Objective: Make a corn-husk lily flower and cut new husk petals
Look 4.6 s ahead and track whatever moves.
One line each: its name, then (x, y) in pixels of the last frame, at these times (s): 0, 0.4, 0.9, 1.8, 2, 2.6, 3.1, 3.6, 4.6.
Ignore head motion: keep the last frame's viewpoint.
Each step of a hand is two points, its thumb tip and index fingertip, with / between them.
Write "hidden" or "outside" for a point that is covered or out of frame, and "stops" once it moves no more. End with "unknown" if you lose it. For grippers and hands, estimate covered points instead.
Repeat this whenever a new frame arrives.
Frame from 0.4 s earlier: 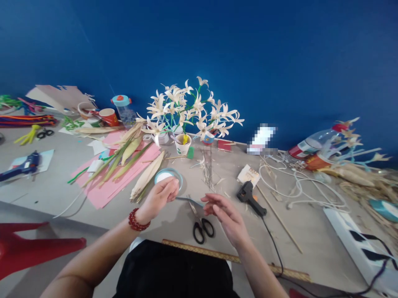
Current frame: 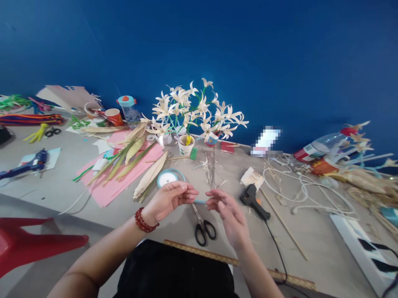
left hand: (187, 186)/(191, 188) (188, 185)/(201, 191) (179, 186)/(205, 187) (168, 198)/(197, 179) (167, 197)/(197, 180) (209, 204)/(213, 200) (206, 198)/(210, 200) (218, 210)/(221, 213) (202, 197)/(205, 200)
right hand: (219, 203)/(211, 192) (200, 200)/(195, 189) (204, 199)/(199, 196) (227, 197)/(226, 199) (230, 196)/(228, 210) (213, 197)/(209, 202) (235, 194)/(204, 197) (235, 200)/(202, 200) (250, 197)/(209, 181)

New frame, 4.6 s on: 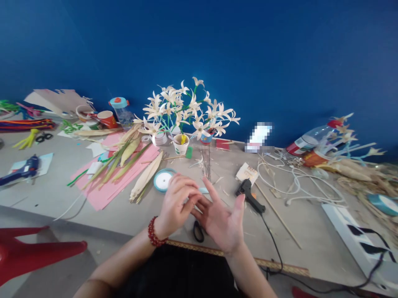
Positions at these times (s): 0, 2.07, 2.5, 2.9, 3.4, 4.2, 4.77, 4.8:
black-handled scissors: (198, 230) (198, 230) (198, 230) (198, 230) (201, 221) stops
right hand: (243, 191)/(203, 178) (228, 195)/(226, 189) (214, 202)/(211, 196) (199, 224)/(195, 217) (204, 219)/(198, 213) (206, 182)/(205, 182) stops

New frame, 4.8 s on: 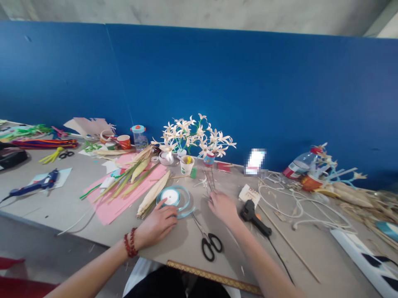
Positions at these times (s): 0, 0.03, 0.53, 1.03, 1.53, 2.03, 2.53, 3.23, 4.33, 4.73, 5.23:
large dried corn husk: (153, 194) (153, 194) (153, 194) (153, 194) (153, 194) (153, 194) (153, 194) (156, 191) (167, 204) (171, 207) (171, 209)
left hand: (175, 224)/(178, 226) (175, 224)/(178, 227) (171, 230)/(179, 227) (202, 188)/(201, 185) (200, 183)/(199, 184) (198, 183)/(196, 186) (195, 181)/(193, 181) (161, 175)/(163, 175) (164, 209)/(169, 203) (167, 211)/(173, 208) (171, 213)/(172, 207)
right hand: (212, 201)/(212, 200) (211, 201)/(210, 199) (213, 201)/(212, 201) (202, 204)/(202, 207) (216, 196)/(216, 202) (218, 196)/(216, 201) (216, 197)/(215, 202) (212, 198)/(211, 205) (190, 215)/(188, 214) (180, 218)/(182, 223) (184, 215)/(185, 225)

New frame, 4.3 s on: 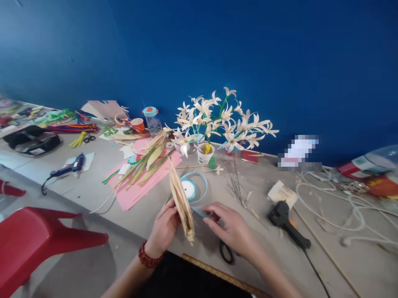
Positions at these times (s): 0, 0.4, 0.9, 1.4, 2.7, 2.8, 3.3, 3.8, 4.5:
large dried corn husk: (182, 201) (187, 206) (188, 208) (186, 207) (181, 211) (173, 215) (168, 191) (163, 170) (163, 177)
narrow corn husk strip: hidden hidden hidden hidden hidden hidden (241, 217) (261, 239) (213, 220)
left hand: (179, 207)/(184, 200) (182, 211)/(188, 205) (186, 212)/(187, 203) (191, 212)/(190, 213) (186, 225)/(185, 222) (182, 226)/(181, 222) unknown
right hand: (207, 219)/(205, 215) (196, 220)/(198, 225) (200, 216)/(202, 227) (200, 220)/(202, 231) (196, 221)/(196, 228) (200, 220)/(201, 227) (248, 218)/(248, 223) (258, 230)/(255, 241) (226, 250)/(228, 260)

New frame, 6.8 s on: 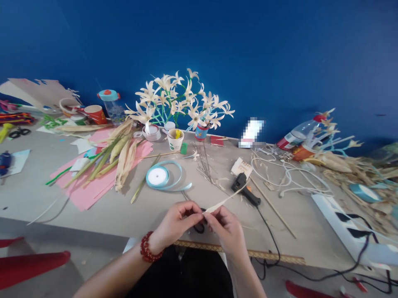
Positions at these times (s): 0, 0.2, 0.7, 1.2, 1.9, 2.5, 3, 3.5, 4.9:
narrow corn husk strip: (219, 204) (222, 205) (228, 214) (227, 216) (213, 197) (214, 194) (222, 198) (222, 208) (203, 219)
long wooden stick: (274, 208) (274, 208) (274, 208) (274, 208) (263, 194) (282, 190) (258, 192) (201, 200) (204, 212)
left hand: (205, 214)/(203, 220) (206, 214)/(203, 219) (202, 212)/(198, 215) (203, 213)/(199, 218) (196, 206)/(194, 211) (193, 202)/(192, 206) (196, 205)/(198, 208) (196, 211)/(197, 206) (193, 216)/(190, 223)
right hand: (206, 212)/(209, 221) (207, 214)/(209, 222) (209, 216)/(206, 219) (210, 214)/(206, 217) (273, 209)/(266, 207) (296, 215)/(295, 212) (258, 214)/(254, 212) (206, 209)/(205, 224) (207, 215)/(204, 235)

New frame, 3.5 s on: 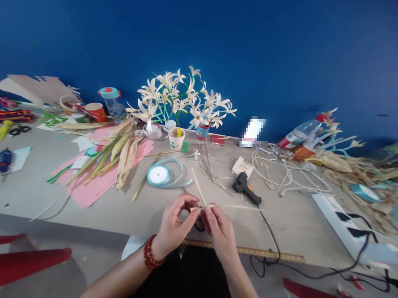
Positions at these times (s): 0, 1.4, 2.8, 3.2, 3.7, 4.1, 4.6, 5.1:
narrow corn husk strip: (223, 207) (204, 217) (208, 220) (206, 220) (203, 208) (204, 218) (213, 216) (202, 225)
long wooden stick: (202, 199) (206, 209) (205, 214) (222, 213) (191, 215) (219, 215) (192, 213) (209, 223)
left hand: (197, 209)/(198, 204) (194, 214)/(191, 221) (189, 219)/(188, 224) (186, 217)/(183, 223) (189, 221)/(188, 227) (185, 216)/(183, 222) (191, 220)/(190, 225) (188, 218)/(186, 222)
right hand: (207, 207)/(205, 223) (209, 214)/(205, 233) (206, 220)/(207, 242) (224, 215)/(221, 239) (195, 221)/(196, 240) (221, 214)/(216, 236) (196, 220)/(196, 242) (210, 220)/(212, 250)

